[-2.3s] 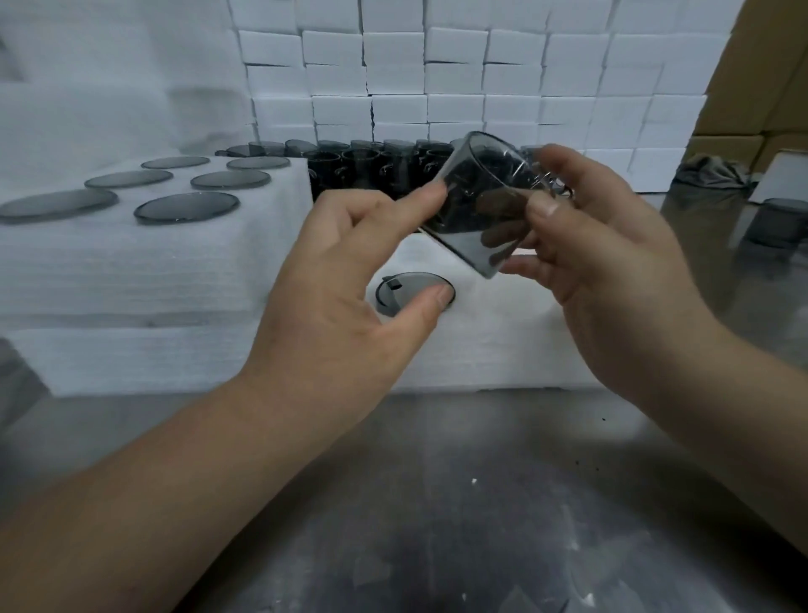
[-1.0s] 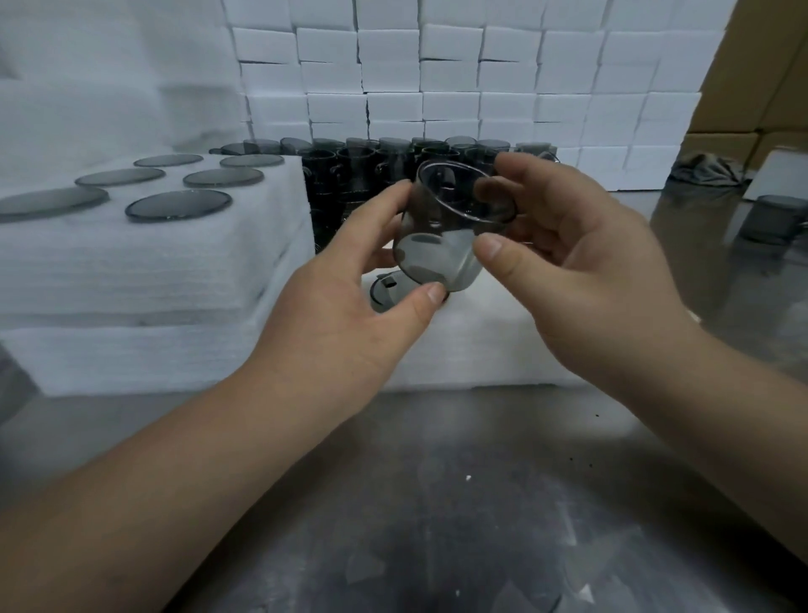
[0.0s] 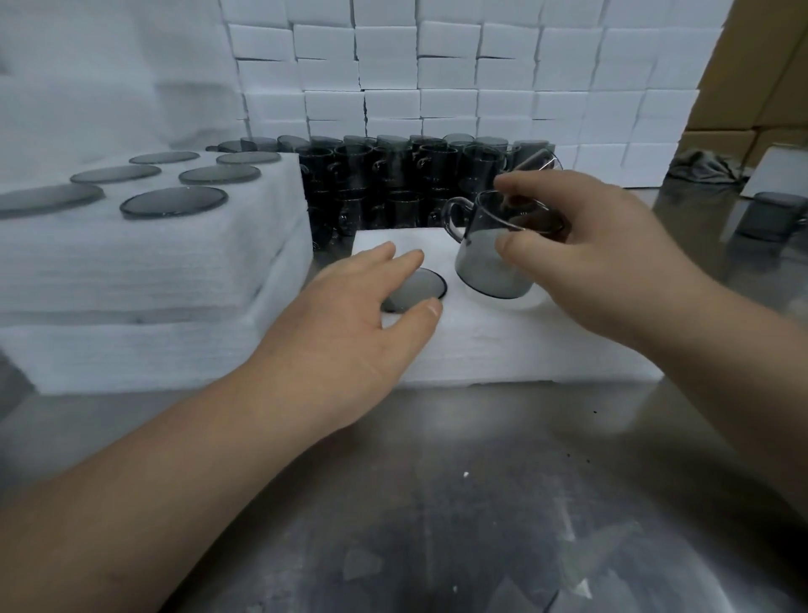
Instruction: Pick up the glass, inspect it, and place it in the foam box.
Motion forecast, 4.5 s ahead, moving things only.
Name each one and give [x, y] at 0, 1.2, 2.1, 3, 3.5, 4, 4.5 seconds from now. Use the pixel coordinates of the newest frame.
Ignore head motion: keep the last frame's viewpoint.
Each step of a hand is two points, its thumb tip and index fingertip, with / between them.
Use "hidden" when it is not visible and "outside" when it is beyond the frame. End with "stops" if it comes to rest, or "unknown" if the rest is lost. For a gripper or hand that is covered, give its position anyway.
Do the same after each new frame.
smoky glass mug: [502, 244] [506, 265] [506, 268] [506, 273] [507, 270] [545, 197] [537, 207]
white foam box with six holes: [495, 312] [495, 312] [495, 312] [495, 312] [495, 312] [480, 287] [472, 256]
left hand: [437, 301]/[434, 231] [438, 307]/[439, 256] [440, 306]/[445, 264] [440, 304]/[454, 300] [468, 341]/[440, 319] [449, 342]/[415, 317] [416, 364]/[391, 329]
right hand: [495, 228]/[474, 164] [488, 261]/[451, 221] [495, 275]/[450, 231] [476, 283]/[450, 242] [486, 287]/[463, 244] [562, 174]/[552, 126] [543, 217]/[537, 126]

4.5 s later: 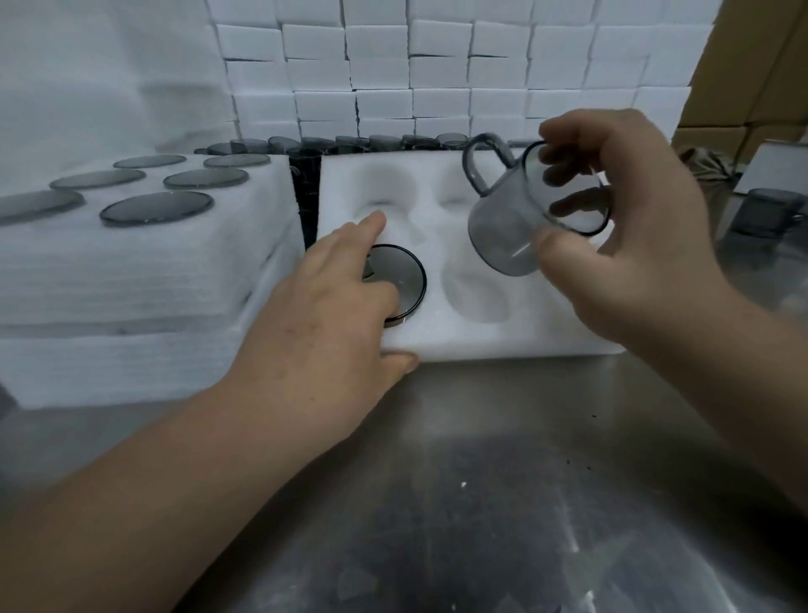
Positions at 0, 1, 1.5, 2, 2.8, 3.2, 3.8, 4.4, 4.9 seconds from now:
smoky glass mug: [533, 209] [486, 250] [486, 262] [485, 263] [478, 267] [480, 272] [480, 285] [458, 275] [458, 275]
white foam box with six holes: [467, 258] [451, 255] [452, 255] [453, 256] [469, 306] [466, 300] stops
left hand: [411, 369]/[386, 333] [411, 358]/[385, 317] [409, 363]/[382, 326] [419, 357]/[388, 327] [415, 351]/[397, 321] [457, 362]/[473, 203] [458, 350]/[468, 257] [448, 339]/[445, 274] [426, 325]/[427, 282]
right hand: [539, 218]/[531, 124] [462, 270]/[451, 184] [460, 279]/[445, 210] [459, 288]/[443, 226] [445, 283]/[435, 220] [490, 377]/[431, 218] [473, 368]/[425, 248] [479, 353]/[426, 239] [446, 324]/[431, 279]

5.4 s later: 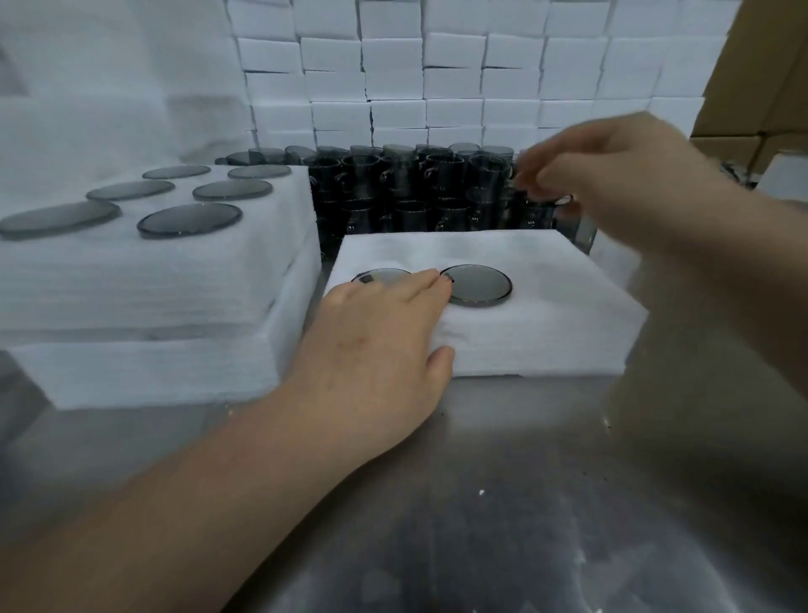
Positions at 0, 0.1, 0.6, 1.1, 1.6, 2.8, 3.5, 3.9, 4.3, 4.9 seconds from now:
smoky glass mug: [545, 184] [545, 184] [522, 168] [535, 148] [495, 220] [433, 239] [439, 233] [447, 224] [485, 244] [482, 252]
left hand: [455, 335]/[453, 267] [453, 335]/[446, 285] [462, 333]/[459, 260] [467, 333]/[455, 258] [410, 240]/[416, 224] [475, 263]/[430, 225] [471, 280]/[430, 227] [466, 278]/[439, 220] [474, 286]/[466, 255] [448, 257]/[456, 258]
right hand: [534, 170]/[504, 171] [567, 142]/[532, 141] [500, 185]/[534, 150] [531, 155]/[552, 108] [505, 270]/[548, 94] [485, 303]/[493, 185] [497, 290]/[483, 219] [486, 315]/[473, 191] [474, 308]/[473, 201] [470, 320]/[479, 205]

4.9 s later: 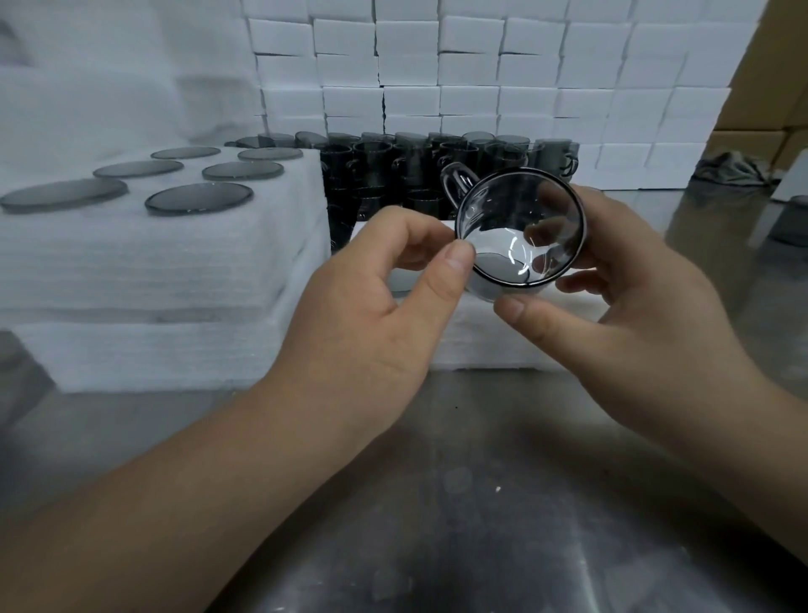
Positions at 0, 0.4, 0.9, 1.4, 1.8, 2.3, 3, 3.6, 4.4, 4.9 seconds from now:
smoky glass mug: [518, 233] [513, 236] [535, 214] [476, 212] [442, 222] [441, 206] [440, 202] [512, 225] [636, 199] [595, 245]
left hand: [474, 241]/[479, 244] [450, 230]/[469, 252] [510, 301]/[504, 201] [522, 292]/[493, 170] [536, 289]/[503, 204] [503, 229]/[446, 173] [452, 189]/[438, 183] [518, 308]/[468, 173] [474, 327]/[469, 224] [481, 331]/[476, 242]
right hand: [495, 308]/[510, 184] [486, 316]/[509, 172] [515, 274]/[501, 202] [519, 306]/[513, 183] [521, 321]/[489, 196] [541, 284]/[546, 171] [557, 273]/[574, 159] [491, 304]/[543, 136] [628, 187]/[663, 101] [569, 243]/[553, 172]

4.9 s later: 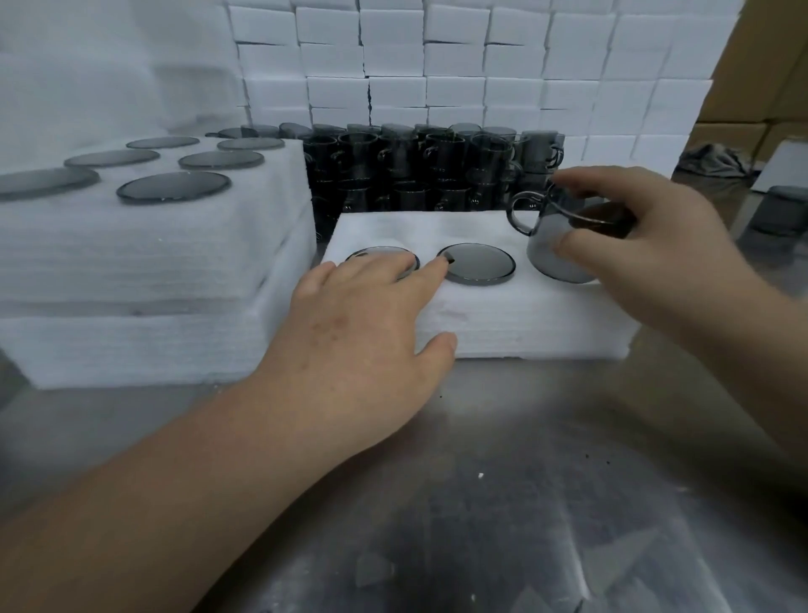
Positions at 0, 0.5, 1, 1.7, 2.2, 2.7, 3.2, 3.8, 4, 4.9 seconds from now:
smoky glass mug: [577, 234] [570, 238] [570, 240] [568, 247] [568, 248] [564, 245] [563, 251] [565, 258] [567, 258] [557, 268]
right hand: [552, 231]/[535, 161] [539, 235]/[526, 181] [540, 243]/[526, 190] [540, 254]/[522, 203] [543, 255]/[525, 208] [530, 234]/[531, 207] [529, 239]/[500, 217] [542, 238]/[500, 230] [536, 239]/[503, 240] [534, 237]/[510, 252]

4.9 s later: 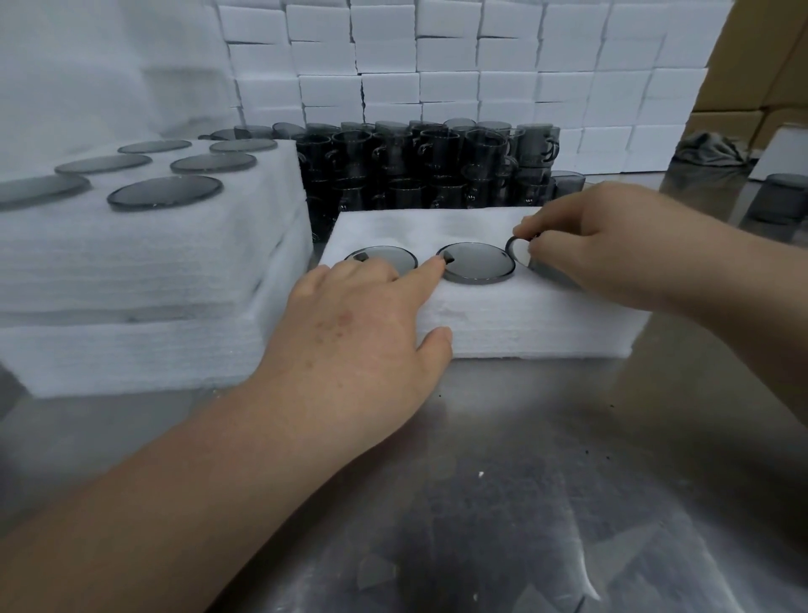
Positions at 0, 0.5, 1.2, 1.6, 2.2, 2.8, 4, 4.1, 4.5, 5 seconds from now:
smoky glass mug: [535, 145] [535, 145] [535, 145] [535, 145] [535, 145] [535, 145] [535, 145] [535, 145] [480, 152] [483, 104]
left hand: [454, 310]/[450, 218] [456, 312]/[452, 217] [456, 313]/[452, 216] [449, 307]/[452, 217] [452, 299]/[452, 216] [438, 293]/[449, 217] [447, 293]/[443, 242] [449, 292]/[442, 239] [448, 296]/[441, 243] [447, 298]/[439, 250]
right hand: [529, 232]/[506, 248] [515, 249]/[498, 243] [593, 204]/[554, 227] [565, 230]/[514, 209] [574, 190]/[540, 186] [559, 193]/[528, 183] unknown

